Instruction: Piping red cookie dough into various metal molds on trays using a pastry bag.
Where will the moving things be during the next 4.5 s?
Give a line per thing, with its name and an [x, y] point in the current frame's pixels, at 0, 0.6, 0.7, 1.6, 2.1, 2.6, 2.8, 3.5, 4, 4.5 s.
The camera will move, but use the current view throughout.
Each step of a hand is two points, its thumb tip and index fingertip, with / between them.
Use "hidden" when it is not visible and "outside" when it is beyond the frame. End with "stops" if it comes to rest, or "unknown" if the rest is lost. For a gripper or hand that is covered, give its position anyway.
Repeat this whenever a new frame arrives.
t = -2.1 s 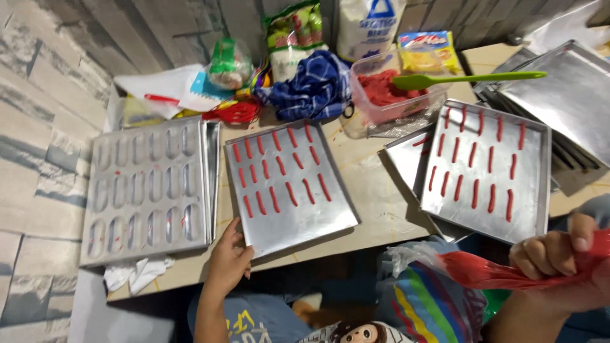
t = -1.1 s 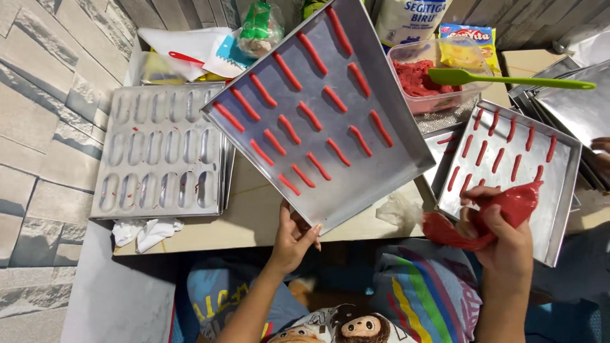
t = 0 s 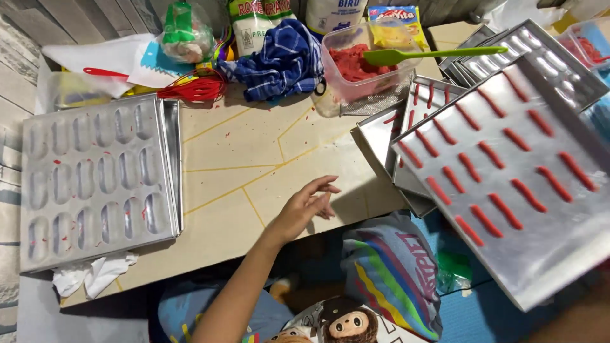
flat metal tray with red dough strips: [515, 176] [445, 161] [441, 159] [452, 155] stops
piping bag of red dough: [528, 182] [541, 161] [536, 163] [542, 261] [479, 234] [424, 221] [404, 210] [378, 63] [351, 67] [351, 67]
metal mold tray with oval cavities: [97, 181] [97, 181] [97, 181] [97, 181] [97, 181] [98, 182] [96, 181] [84, 183] [230, 192] [256, 181]
left hand: [329, 195]/[336, 177] [368, 156]/[367, 140] [367, 152]/[367, 137] [384, 153]/[380, 137] [287, 195]/[279, 171] [162, 242]/[152, 202] [158, 240]/[156, 203] [131, 219]/[138, 206] [281, 238]/[294, 231] [307, 225]/[319, 211]
right hand: [605, 209]/[601, 193] [530, 142]/[526, 145] [525, 144]/[522, 143] [537, 238]/[524, 220] [467, 236]/[446, 214] [401, 235]/[396, 228] [376, 219]/[373, 208] [373, 7]/[391, 10] [367, 38]/[370, 7] [265, 97]/[260, 64]

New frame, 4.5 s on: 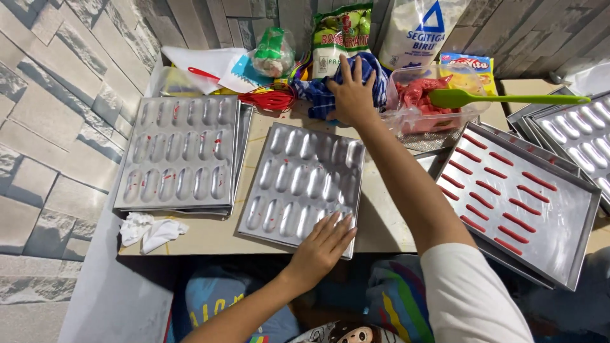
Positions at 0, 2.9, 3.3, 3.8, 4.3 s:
metal mold tray with oval cavities: [303, 188] [331, 188] [331, 188] [331, 188] [331, 183]
left hand: [341, 241]/[356, 230] [261, 216]/[259, 206] [172, 238]/[166, 225] [162, 235]/[140, 220] [284, 153]/[278, 138]
right hand: [327, 115]/[330, 85] [555, 105]/[534, 105] [372, 212]/[355, 194] [370, 226]/[355, 204] [354, 190]/[349, 164]

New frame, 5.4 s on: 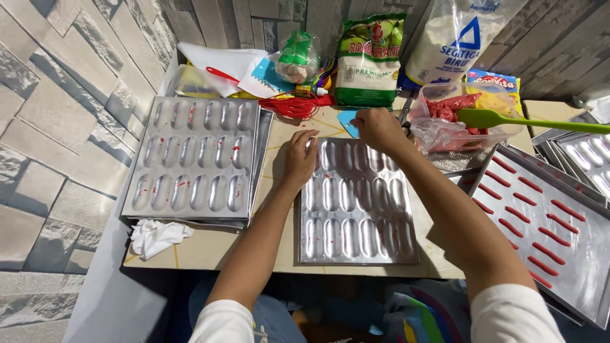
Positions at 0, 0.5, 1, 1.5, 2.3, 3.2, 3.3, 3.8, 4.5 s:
left hand: [314, 140]/[318, 133] [310, 138]/[315, 134] [305, 139]/[310, 130] [314, 142]/[312, 128] [320, 142]/[322, 135] [318, 138]/[320, 134] [314, 137]/[317, 132] [307, 133]/[305, 128] [300, 131]/[301, 128]
right hand: [359, 123]/[352, 125] [357, 123]/[350, 117] [365, 124]/[361, 119] [400, 174]/[394, 149] [410, 184]/[383, 161] [373, 158]/[362, 150] [380, 150]/[372, 151] [407, 174]/[411, 161] [426, 175]/[424, 167]

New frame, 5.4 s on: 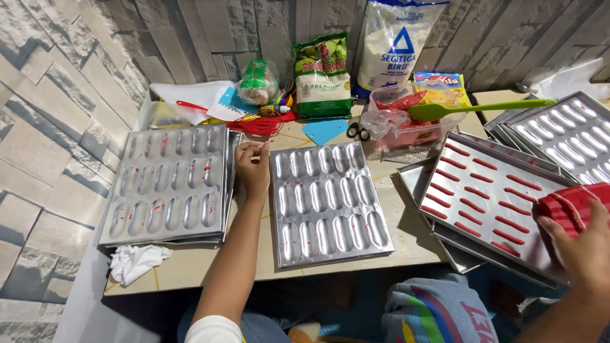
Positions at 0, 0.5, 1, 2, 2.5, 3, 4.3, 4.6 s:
red cloth: [577, 210] [568, 191] [560, 173] [327, 163] [333, 137] [310, 150] [322, 213] [319, 143]
left hand: [264, 145]/[265, 151] [268, 146]/[270, 147] [274, 146]/[277, 147] [294, 149]/[286, 142] [264, 145]/[274, 130] [269, 152]/[259, 128] [281, 161]/[288, 147] [283, 160]/[290, 145]

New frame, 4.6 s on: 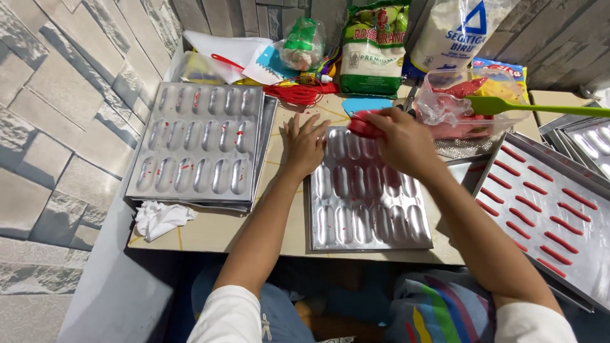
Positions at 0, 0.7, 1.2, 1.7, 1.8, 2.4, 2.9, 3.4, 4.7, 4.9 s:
metal mold tray with oval cavities: [368, 187] [367, 183] [363, 184] [364, 183] [364, 183] [359, 183] [358, 182] [356, 182] stops
red cloth: [368, 125] [420, 183] [365, 143] [405, 160] [401, 135] [392, 204] [373, 145] [364, 235] [334, 185] [313, 188]
left hand: [320, 137]/[329, 122] [311, 140]/[328, 122] [327, 139]/[337, 122] [329, 138]/[336, 125] [336, 141]/[342, 127] [334, 141]/[339, 129] [330, 143]/[338, 132] [326, 139]/[338, 130] [309, 136]/[330, 126] [309, 137]/[328, 128]
right hand: [377, 141]/[365, 120] [407, 176]/[393, 176] [374, 151]/[359, 143] [421, 167]/[392, 153] [412, 146]/[396, 130] [405, 203]/[398, 197] [382, 148]/[370, 133] [372, 234]/[352, 229] [341, 193]/[332, 181] [325, 191]/[312, 181]

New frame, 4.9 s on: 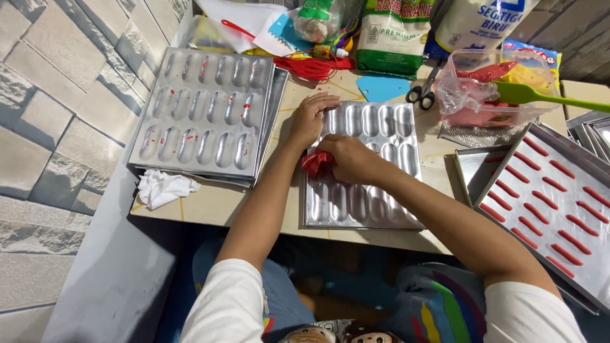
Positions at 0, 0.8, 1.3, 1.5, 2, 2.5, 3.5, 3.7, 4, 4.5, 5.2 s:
red cloth: [319, 164] [360, 162] [394, 266] [405, 208] [335, 131] [381, 275] [381, 212] [395, 263] [425, 201] [368, 117] [413, 169]
left hand: [319, 112]/[340, 103] [319, 110]/[338, 104] [317, 109]/[338, 102] [317, 109]/[338, 101] [331, 96]/[342, 96] [334, 100]/[342, 94] [353, 125]/[362, 112] [354, 124]/[362, 111] [353, 125]/[361, 112] [346, 121]/[354, 105] [335, 98]/[332, 103]
right hand: [332, 167]/[319, 157] [371, 173]/[356, 154] [391, 260]/[371, 263] [413, 211]/[391, 212] [348, 134]/[333, 121] [391, 270]/[370, 275] [389, 218]/[373, 207] [402, 263]/[381, 257] [438, 205]/[399, 185] [382, 119]/[367, 106] [410, 184]/[391, 160]

